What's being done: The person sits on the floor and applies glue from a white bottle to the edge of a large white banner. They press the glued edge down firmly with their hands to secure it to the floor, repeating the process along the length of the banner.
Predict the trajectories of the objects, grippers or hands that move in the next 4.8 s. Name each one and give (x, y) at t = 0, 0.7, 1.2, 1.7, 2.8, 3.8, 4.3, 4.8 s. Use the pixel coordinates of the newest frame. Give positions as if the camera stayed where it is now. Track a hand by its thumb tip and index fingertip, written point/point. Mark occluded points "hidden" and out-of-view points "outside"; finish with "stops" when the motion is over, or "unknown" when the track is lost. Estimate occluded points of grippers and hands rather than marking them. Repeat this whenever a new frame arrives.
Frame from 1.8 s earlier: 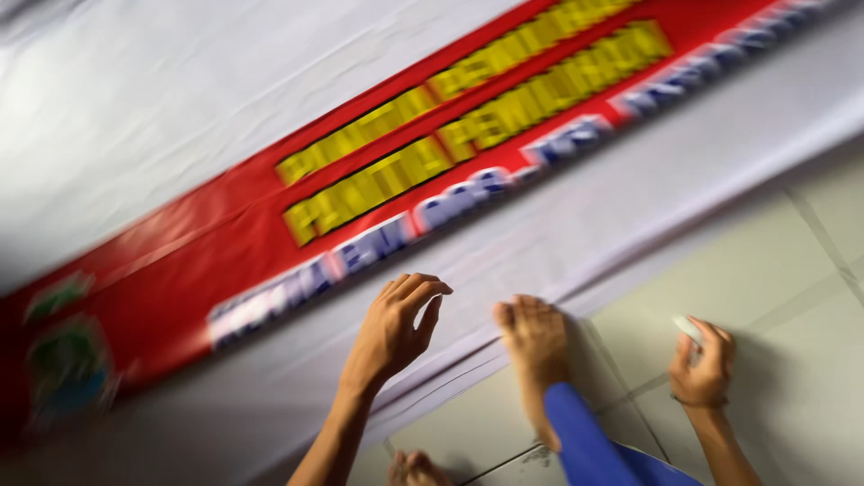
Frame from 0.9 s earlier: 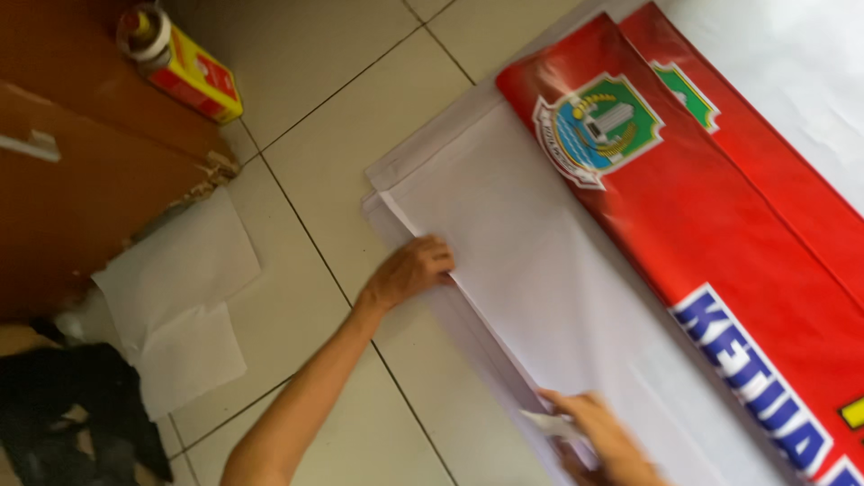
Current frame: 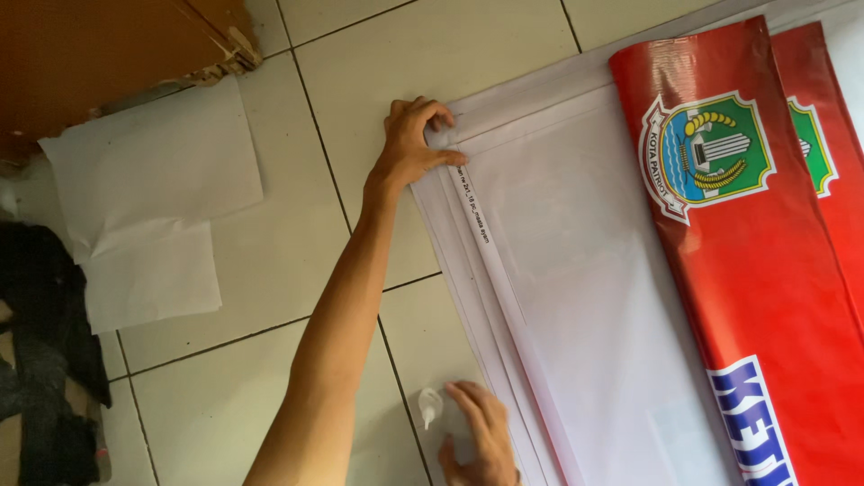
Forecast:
small white glue bottle: (429, 404) (429, 404) (429, 404) (429, 404) (498, 191) (497, 222) (539, 352) outside
large red and white banner: (661, 277) (673, 317) (700, 401) (680, 335) (651, 283) (659, 289) (674, 329) (684, 423)
left hand: (468, 174)/(454, 138) (459, 163)/(447, 136) (456, 159)/(454, 134) (466, 166)/(463, 157) (457, 175)/(446, 186) (456, 168)/(447, 181) (444, 165)/(449, 173) unknown
right hand: (454, 446)/(451, 396) (406, 243)/(458, 201) (504, 462)/(540, 416) (432, 445)/(467, 412) (492, 202)/(504, 185) (493, 229)/(495, 219) (536, 362)/(534, 347) outside

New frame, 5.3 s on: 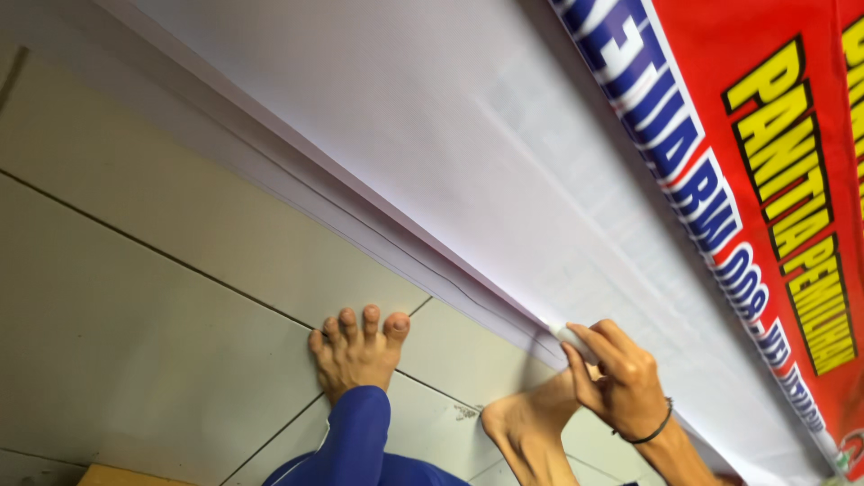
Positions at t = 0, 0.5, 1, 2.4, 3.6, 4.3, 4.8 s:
small white glue bottle: (575, 342) (631, 351) (534, 168) outside stops
large red and white banner: (581, 182) (600, 195) (486, 74) outside outside stops
left hand: (404, 324)/(368, 313) (405, 324)/(373, 311) (410, 313)/(378, 297) outside (326, 203)/(360, 167) (455, 309)/(502, 278) (487, 316)/(532, 293)
right hand: (571, 355)/(570, 338) (623, 360)/(619, 345) (521, 184)/(516, 174) outside (319, 281)/(351, 182) (477, 359)/(501, 299) (525, 384)/(542, 330)

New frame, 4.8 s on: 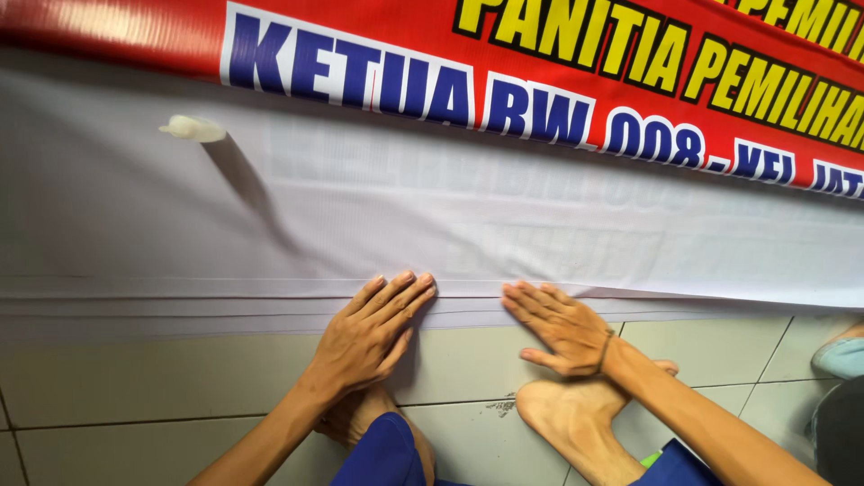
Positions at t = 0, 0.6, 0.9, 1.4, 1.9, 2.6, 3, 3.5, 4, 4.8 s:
large red and white banner: (459, 182) (459, 182) (459, 182) (459, 182) (459, 182) (134, 131) (160, 113) (329, 172) (405, 180) (416, 172)
left hand: (415, 336)/(436, 295) (401, 339)/(425, 300) (280, 331)/(289, 291) outside outside outside outside outside (363, 309)/(366, 284) (383, 309)/(380, 295)
right hand: (520, 363)/(502, 308) (592, 366)/(590, 304) (517, 322)/(502, 296) (209, 389)/(162, 317) outside outside outside (292, 375)/(255, 317) (503, 344)/(478, 310) (506, 303)/(518, 283)

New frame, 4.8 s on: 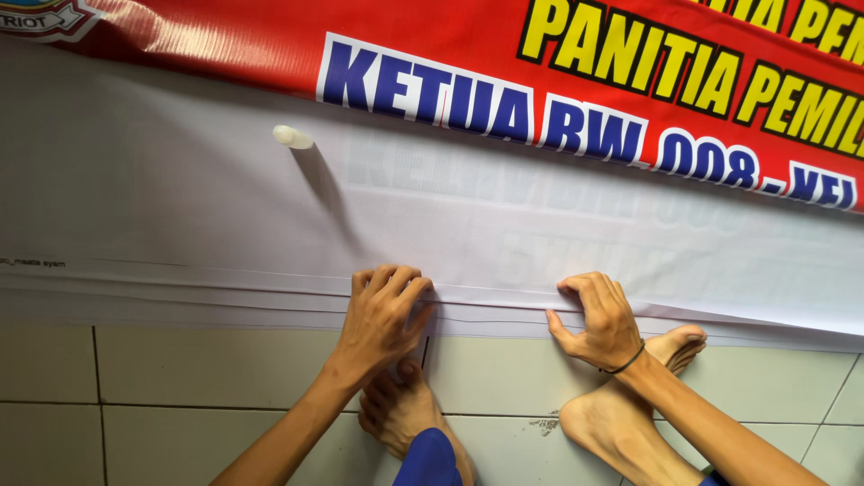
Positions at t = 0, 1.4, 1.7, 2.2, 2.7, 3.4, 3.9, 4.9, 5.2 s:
small white glue bottle: (292, 138) (296, 153) (373, 182) (720, 277) (793, 252) (795, 257) outside outside outside
large red and white banner: (459, 189) (530, 205) stops
left hand: (429, 314)/(429, 299) (218, 296)/(202, 271) (421, 312)/(421, 287) (586, 327)/(612, 292) (577, 307)/(578, 305) (577, 298)/(576, 297) (555, 284)/(549, 283) (708, 329)/(685, 298) (741, 330)/(736, 295)
right hand: (550, 316)/(562, 296) (273, 167)/(284, 146) (349, 200)/(355, 176) (692, 274)/(706, 263) (771, 254)/(785, 254) (771, 260)/(780, 254) (842, 301)/(857, 297) outside (854, 347)/(863, 325)

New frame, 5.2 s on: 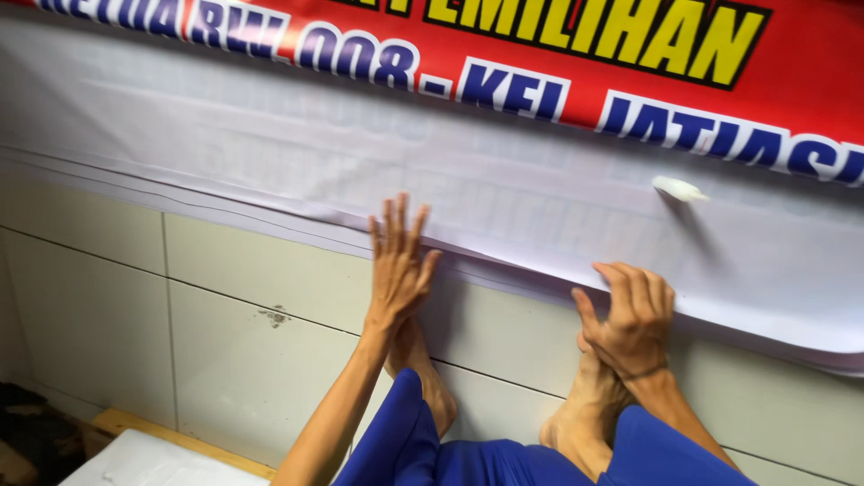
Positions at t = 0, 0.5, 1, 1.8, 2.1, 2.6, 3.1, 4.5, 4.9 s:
small white glue bottle: (679, 189) (679, 189) (679, 189) (679, 189) (679, 189) (679, 189) (679, 189) (594, 230) (381, 186)
large red and white banner: (459, 162) (539, 160) (549, 172) (577, 180) (577, 180) (577, 180) (577, 180) (368, 131) (365, 131)
left hand: (444, 256)/(425, 212) (546, 267)/(559, 227) (544, 262)/(554, 221) (550, 261)/(557, 218) (548, 265)/(556, 221) (542, 265)/(550, 221) (482, 258)/(488, 213) (340, 218)/(332, 214) (306, 206)/(315, 215)
right hand: (581, 299)/(603, 276) (726, 295)/(742, 298) (743, 299)/(761, 299) (592, 336)/(610, 278) (717, 354)/(748, 303) (746, 359)/(815, 310) (761, 373)/(829, 313) (592, 198)/(587, 163) (389, 199)/(379, 184)

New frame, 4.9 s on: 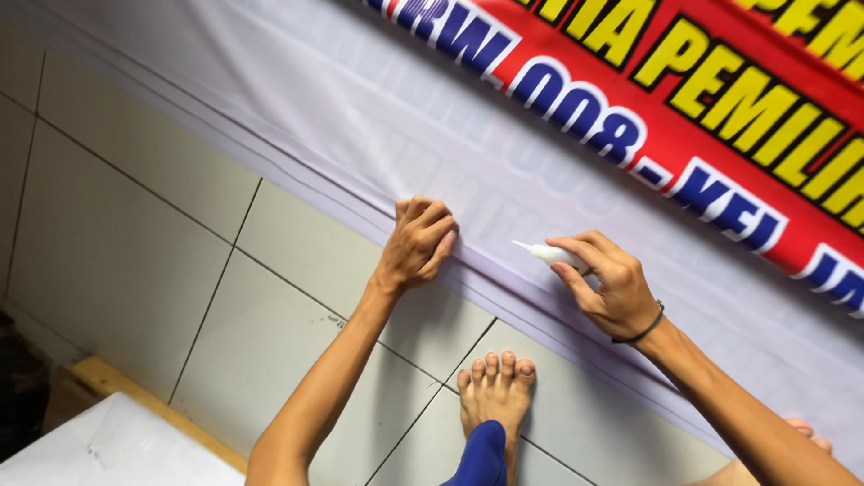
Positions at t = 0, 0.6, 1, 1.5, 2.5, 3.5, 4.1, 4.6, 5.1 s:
small white glue bottle: (559, 257) (489, 238) (575, 296) (751, 414) (671, 251) (660, 236) stops
large red and white banner: (527, 175) (533, 173) (564, 205) (614, 252) (529, 186) (531, 190) (562, 206) (611, 231) (611, 231)
left hand: (456, 241)/(452, 248) (425, 212)/(447, 218) (432, 212)/(451, 215) (430, 210)/(443, 210) (284, 133)/(263, 148) (242, 116)/(247, 138) (241, 113)/(244, 132) (262, 118)/(245, 119) (541, 353)/(578, 327)
right hand: (557, 270)/(551, 251) (478, 251)/(476, 239) (574, 312)/(579, 305) (747, 432)/(760, 436) (655, 257)/(660, 243) (455, 338)/(465, 290) (477, 348)/(488, 280) (561, 401)/(576, 336) (591, 417)/(602, 350)

